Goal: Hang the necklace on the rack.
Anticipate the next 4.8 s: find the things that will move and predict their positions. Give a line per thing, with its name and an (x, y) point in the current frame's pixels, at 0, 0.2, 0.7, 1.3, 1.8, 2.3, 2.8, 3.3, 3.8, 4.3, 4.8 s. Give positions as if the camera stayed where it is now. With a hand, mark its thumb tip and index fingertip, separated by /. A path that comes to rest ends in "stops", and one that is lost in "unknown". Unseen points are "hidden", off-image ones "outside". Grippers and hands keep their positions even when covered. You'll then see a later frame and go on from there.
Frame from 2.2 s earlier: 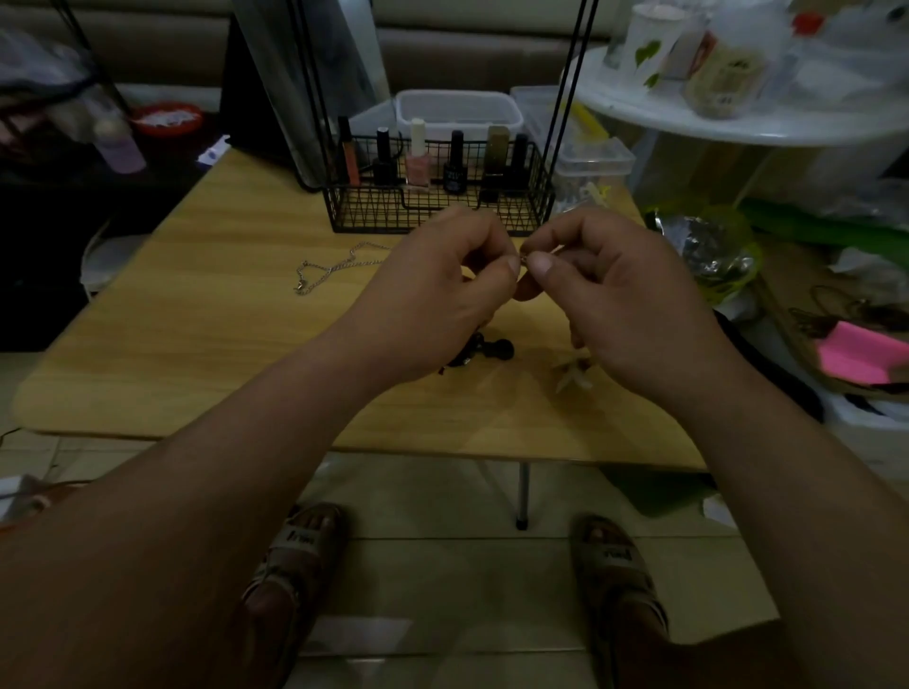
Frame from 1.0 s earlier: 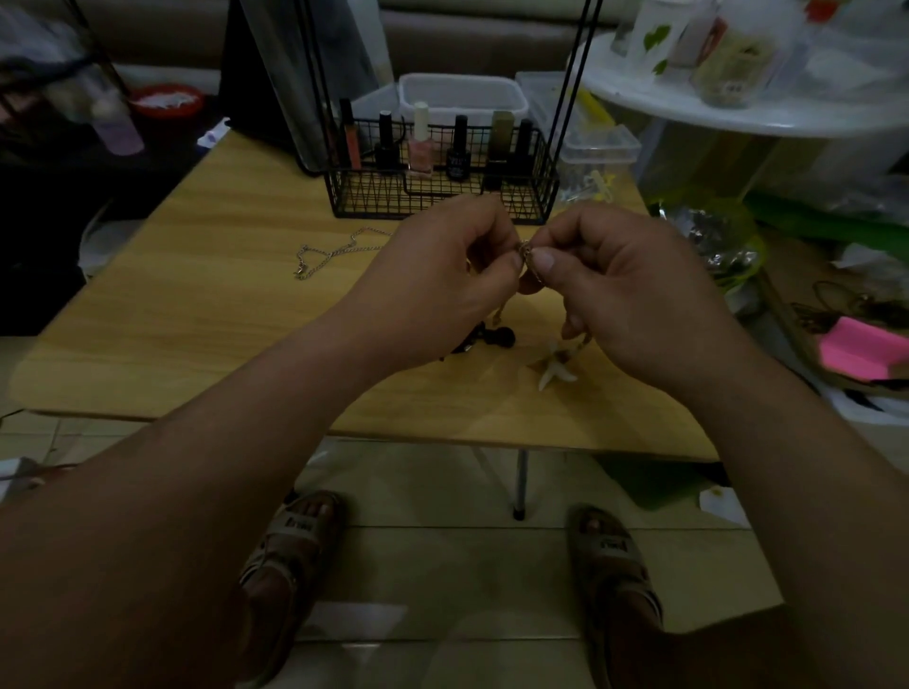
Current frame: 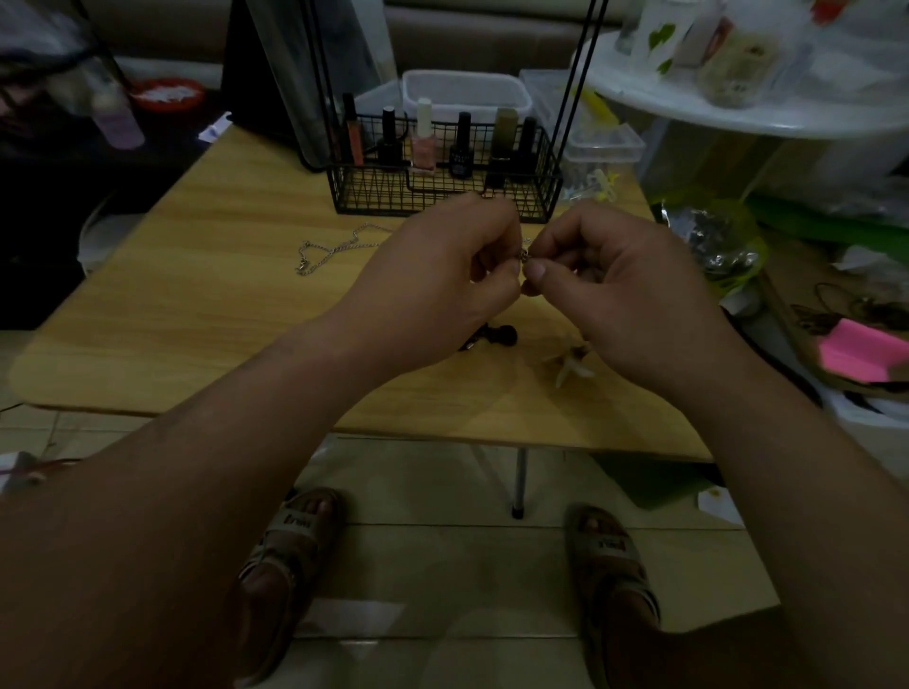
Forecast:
gold necklace with white starfish pendant: (571, 362) (570, 359) (571, 359) (571, 358) (571, 356) (566, 366) (568, 363) (568, 367) (564, 367) (563, 372) (546, 374)
left hand: (514, 267)/(503, 268) (522, 264)/(506, 259) (511, 241)/(516, 259) (514, 259)/(515, 267) (506, 251)/(509, 266) (517, 281)/(511, 280) (518, 262)/(511, 260) (513, 275)/(513, 283) (510, 264)/(506, 275) (510, 280)/(508, 285) (515, 277)/(508, 281)
right hand: (530, 268)/(534, 266) (533, 265)/(536, 263) (536, 265)/(540, 262) (531, 273)/(534, 273) (532, 268)/(534, 268) (532, 287)/(530, 285) (541, 262)/(540, 264) (531, 280)/(533, 280) (542, 263)/(541, 259) (532, 293)/(534, 281) (539, 278)/(551, 275)

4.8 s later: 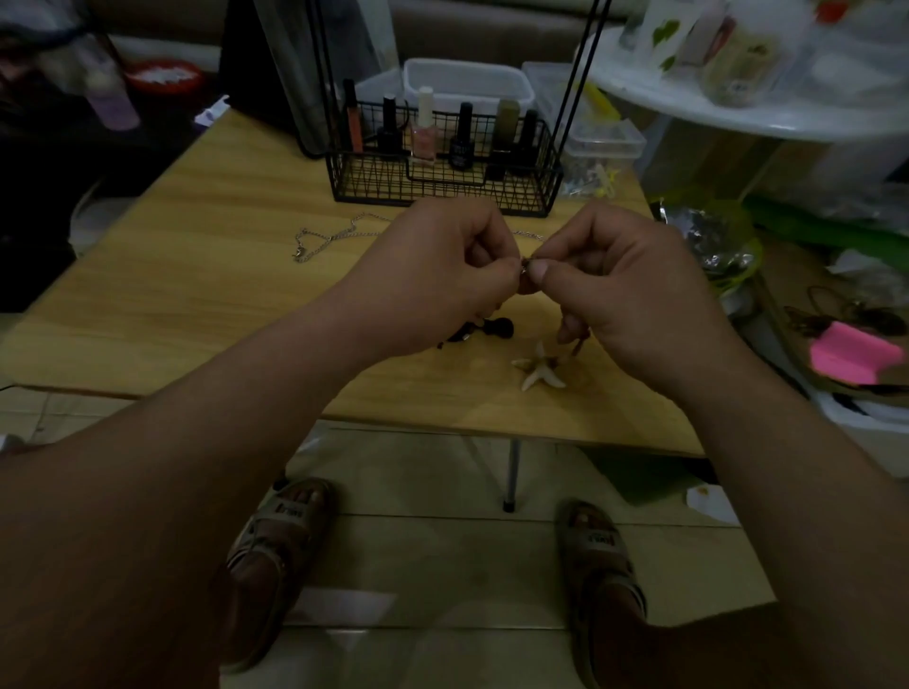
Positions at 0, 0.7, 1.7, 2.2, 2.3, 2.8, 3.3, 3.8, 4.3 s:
gold necklace with white starfish pendant: (541, 367) (541, 368) (539, 369) (539, 368) (539, 368) (577, 369) (552, 381) (546, 381) (567, 376)
left hand: (513, 269)/(506, 272) (518, 279)/(512, 282) (511, 266)/(509, 274) (517, 259)/(517, 279) (517, 255)/(521, 274) (513, 262)/(515, 281) (527, 254)/(525, 270) (527, 266)/(527, 271) (516, 265)/(518, 284)
right hand: (537, 269)/(549, 268) (533, 274)/(536, 272) (534, 275)/(533, 267) (554, 256)/(552, 261) (554, 252)/(550, 257) (530, 283)/(533, 278) (551, 251)/(541, 257) (551, 250)/(544, 253) (547, 271)/(544, 273)

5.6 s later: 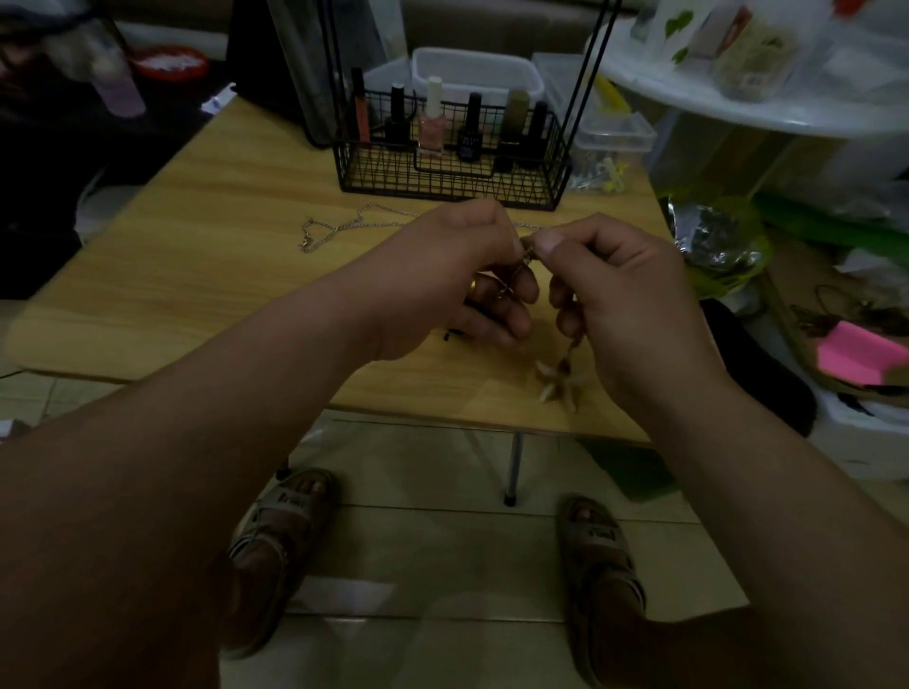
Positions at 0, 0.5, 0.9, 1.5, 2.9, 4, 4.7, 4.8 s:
gold necklace with white starfish pendant: (560, 378) (556, 379) (580, 374) (600, 362) (617, 352) (635, 358) (559, 287) (556, 293)
left hand: (517, 251)/(519, 263) (504, 251)/(509, 262) (506, 258)/(509, 277) (518, 292)/(510, 283) (438, 190)/(407, 197) (505, 176)/(512, 164) (541, 283)/(548, 277) (540, 295)/(543, 287)
right hand: (543, 245)/(534, 257) (573, 229)/(555, 262) (550, 263)/(544, 274) (609, 207)/(603, 241) (598, 223)/(571, 257) (558, 284)/(549, 295) (563, 274)/(563, 299) (564, 279)/(555, 300)

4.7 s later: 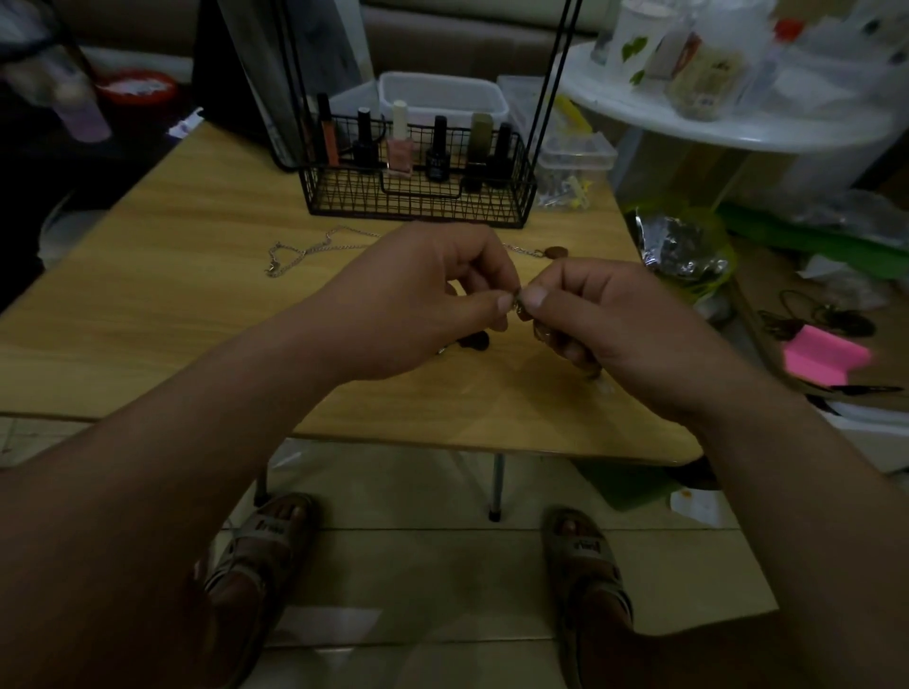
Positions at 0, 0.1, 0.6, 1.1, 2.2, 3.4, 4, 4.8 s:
gold necklace with white starfish pendant: (521, 308) (519, 314) (511, 310) (513, 287) (531, 345) (588, 373) (516, 280) (506, 307)
left hand: (503, 304)/(509, 299) (503, 317)/(505, 309) (499, 308)/(495, 301) (490, 281)/(495, 296) (486, 219)/(488, 236) (511, 249)/(513, 260) (513, 267)/(510, 281) (505, 301)/(499, 309)
right hand: (525, 295)/(526, 320) (526, 300)/(518, 321) (512, 293)/(505, 321) (522, 282)/(516, 307) (522, 222)/(504, 251) (528, 246)/(522, 264) (521, 277)/(520, 269) (508, 302)/(507, 300)

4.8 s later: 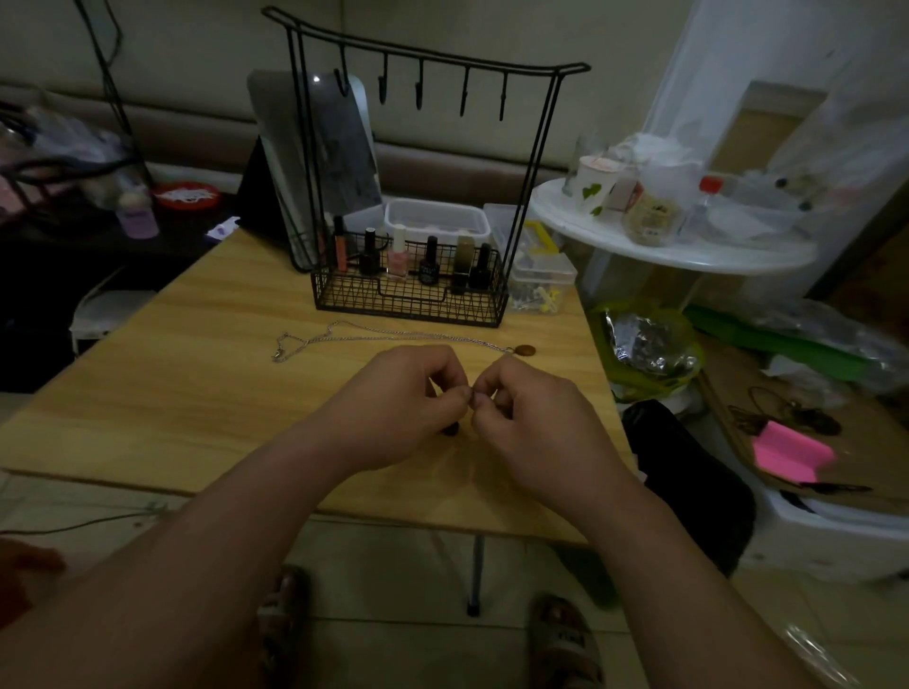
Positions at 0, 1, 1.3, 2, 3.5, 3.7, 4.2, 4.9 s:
gold necklace with white starfish pendant: (470, 399) (473, 389) (522, 456) (525, 467) (493, 471) (492, 466) (501, 459) (519, 457)
left hand: (470, 394)/(464, 401) (469, 372)/(466, 382) (470, 368)/(471, 378) (466, 372)/(465, 377) (454, 375)/(452, 379) (465, 387)/(457, 395) (472, 392)/(473, 377) (481, 375)/(489, 365)
right hand: (472, 395)/(472, 393) (485, 373)/(479, 376) (490, 363)/(482, 368) (475, 383)/(477, 380) (483, 378)/(472, 387) (490, 369)/(479, 377) (496, 365)/(493, 348) (520, 382)/(505, 361)

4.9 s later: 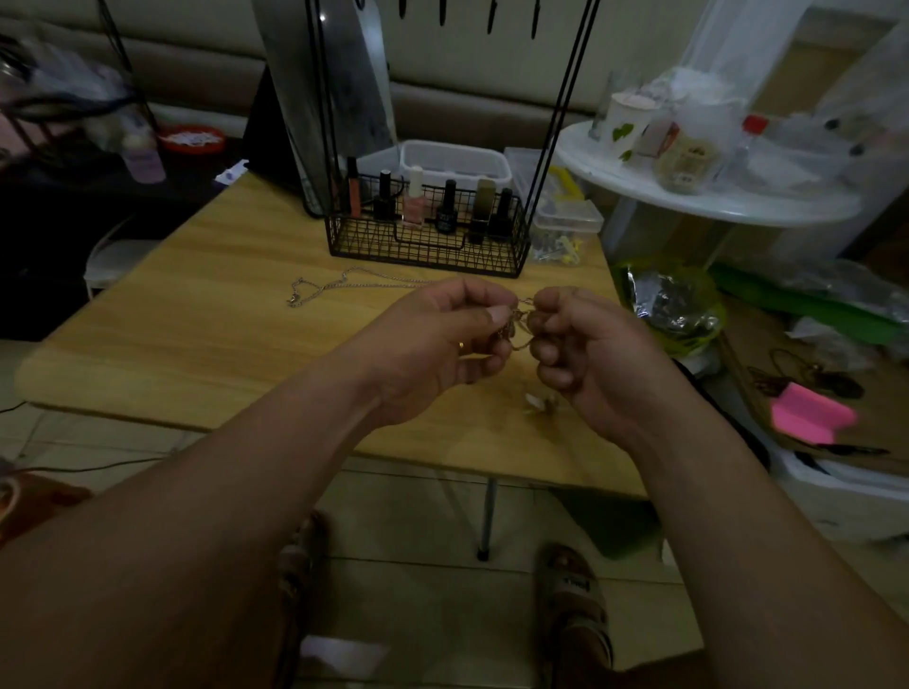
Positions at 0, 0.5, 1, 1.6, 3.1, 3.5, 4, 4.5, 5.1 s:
gold necklace with white starfish pendant: (541, 403) (544, 399) (542, 400) (588, 394) (474, 308) (487, 309) (506, 371) (497, 372) (494, 370)
left hand: (505, 318)/(513, 309) (499, 313)/(504, 305) (471, 298)/(489, 292) (458, 278)/(488, 326) (444, 292)/(455, 304) (479, 325)/(473, 325) (462, 310)/(471, 327) (470, 323)/(465, 325) (460, 317)/(462, 327)
right hand: (544, 328)/(529, 306) (528, 312)/(516, 322) (503, 342)/(498, 352) (590, 287)/(613, 304) (502, 327)/(490, 321) (503, 305)/(490, 320) (492, 325)/(492, 321) (482, 327)/(481, 322) (478, 327)/(471, 323)

